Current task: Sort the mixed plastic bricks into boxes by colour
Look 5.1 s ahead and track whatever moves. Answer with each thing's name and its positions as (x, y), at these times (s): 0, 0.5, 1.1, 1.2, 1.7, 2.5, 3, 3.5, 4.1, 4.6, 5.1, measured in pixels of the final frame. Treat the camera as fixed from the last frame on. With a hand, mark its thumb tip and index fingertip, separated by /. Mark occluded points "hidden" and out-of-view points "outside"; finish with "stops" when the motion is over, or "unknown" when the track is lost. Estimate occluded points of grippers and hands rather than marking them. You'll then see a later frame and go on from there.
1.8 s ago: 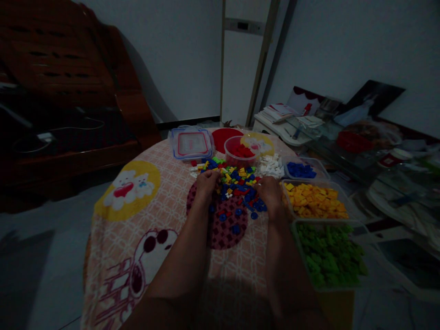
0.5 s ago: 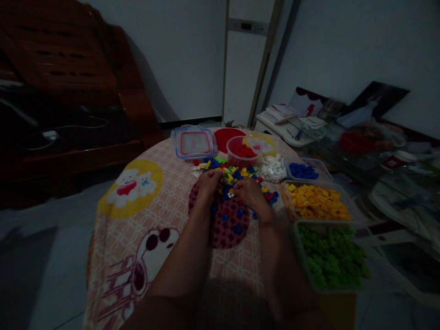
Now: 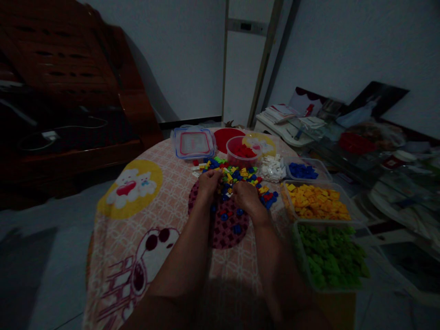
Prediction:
left hand: (222, 170)/(221, 178) (222, 170)/(222, 178) (223, 170)/(221, 178) (223, 170)/(221, 179) (222, 170)/(221, 178) (223, 175)/(222, 177) (230, 183)/(229, 190) (224, 180)/(224, 183) (226, 194)/(227, 186) (218, 192)/(226, 183) (220, 196)/(226, 189)
right hand: (235, 194)/(234, 193) (260, 170)/(258, 171) (243, 177)/(239, 178) (233, 185)/(230, 187) (232, 197)/(229, 198) (266, 170)/(265, 168) (239, 190)/(231, 190) (239, 192)/(232, 194) (232, 197)/(230, 200) (231, 202)/(230, 201) (231, 202)/(229, 201)

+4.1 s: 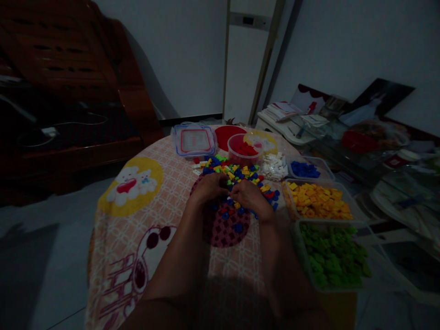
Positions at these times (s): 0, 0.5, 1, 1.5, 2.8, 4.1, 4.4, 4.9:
left hand: (227, 193)/(229, 184) (219, 190)/(227, 181) (222, 194)/(227, 187) (220, 186)/(225, 178) (220, 178)/(222, 177) stops
right hand: (233, 195)/(231, 198) (233, 200)/(231, 200) (232, 200)/(231, 199) (236, 197)/(233, 198) (232, 198)/(226, 201) (277, 172)/(273, 169) (273, 172)/(270, 170) (274, 172)/(270, 170)

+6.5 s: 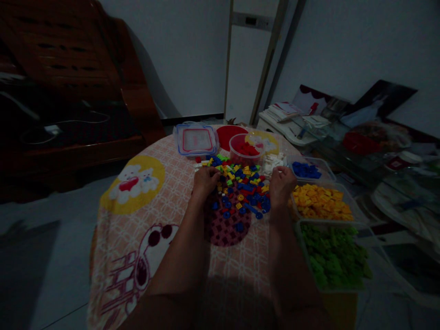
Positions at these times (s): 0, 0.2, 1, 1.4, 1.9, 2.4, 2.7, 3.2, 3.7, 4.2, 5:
right hand: (275, 170)/(273, 168) (278, 171)/(277, 167) (224, 195)/(221, 196) (225, 193)/(222, 196) (264, 169)/(264, 169) (265, 169)/(263, 167) (224, 183)/(222, 185) (221, 192)/(220, 192) (231, 180)/(229, 181) (279, 169)/(281, 166) (246, 177)/(242, 168)

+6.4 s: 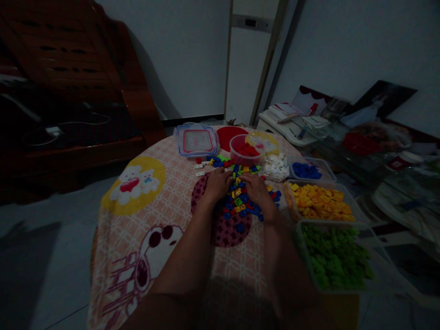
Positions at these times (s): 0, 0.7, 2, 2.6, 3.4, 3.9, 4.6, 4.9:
left hand: (231, 176)/(234, 176) (237, 178)/(240, 177) (209, 173)/(205, 160) (212, 172)/(208, 162) (218, 178)/(220, 175) (242, 175)/(242, 172) (209, 165)/(211, 163) (210, 175)/(210, 174)
right hand: (247, 183)/(235, 178) (249, 175)/(243, 170) (275, 169)/(279, 163) (274, 170)/(277, 163) (269, 170)/(267, 165) (245, 174)/(244, 175) (272, 164)/(273, 168) (280, 168)/(283, 167)

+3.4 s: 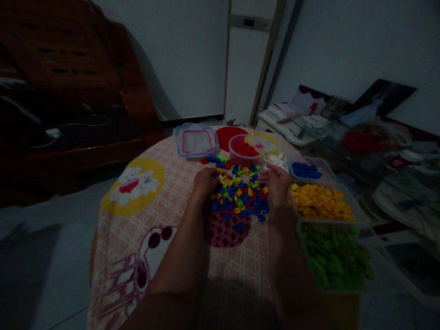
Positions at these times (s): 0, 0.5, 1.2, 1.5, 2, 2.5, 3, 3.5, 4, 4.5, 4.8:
small white brick: hidden hidden hidden hidden hidden (237, 175) (241, 175) (245, 176) (253, 172) hidden hidden
small white brick: hidden (204, 185) (204, 185) (204, 185) (204, 185) (204, 185) (204, 185) (204, 185) (204, 185) (211, 181) (216, 179)
left hand: (218, 178)/(219, 176) (241, 176)/(241, 172) (208, 166)/(210, 163) (209, 176)/(209, 174) (217, 175)/(216, 174) (238, 178)/(236, 171) (241, 179)/(240, 174) (244, 178)/(245, 175) (243, 178)/(245, 172) (210, 182)/(211, 180) (209, 187)/(209, 184)
right hand: (268, 170)/(266, 165) (244, 174)/(243, 176) (270, 164)/(272, 168) (279, 167)/(282, 166) (257, 168)/(255, 170) (240, 176)/(240, 174) (240, 176)/(242, 180) (244, 174)/(247, 181) (254, 174)/(256, 177) (271, 166)/(269, 173) (265, 168)/(263, 174)

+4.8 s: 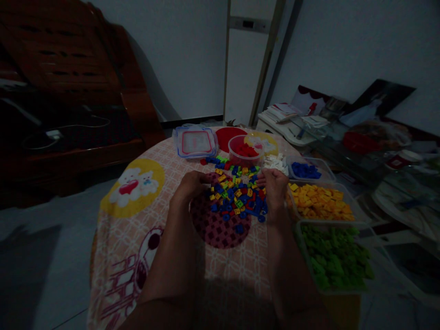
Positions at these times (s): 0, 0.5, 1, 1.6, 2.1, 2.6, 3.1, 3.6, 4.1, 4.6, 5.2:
small white brick: (215, 180) (223, 176) (238, 177) hidden hidden hidden hidden hidden hidden hidden hidden
pile of mixed-colour bricks: (239, 192) (239, 192) (239, 192) (239, 192) (239, 192) (239, 192) (235, 193) (229, 193) (229, 195) (236, 194) (243, 201)
left hand: (208, 188)/(209, 185) (224, 177)/(224, 177) (242, 181)/(241, 174) (220, 171)/(221, 167) (216, 177)/(217, 172) (217, 178)/(220, 172) (216, 177)/(221, 172) (217, 177)/(221, 173) (218, 176)/(223, 173) (226, 175)/(229, 171) (240, 189)/(244, 188)
right hand: (264, 168)/(262, 174) (254, 171)/(254, 176) (239, 178)/(239, 178) (277, 166)/(284, 162) (271, 168)/(270, 167) (273, 171)/(269, 171) (270, 193)/(267, 186) (259, 189)/(256, 180) (254, 193)/(253, 183) (262, 208)/(258, 200) (269, 213)/(263, 213)

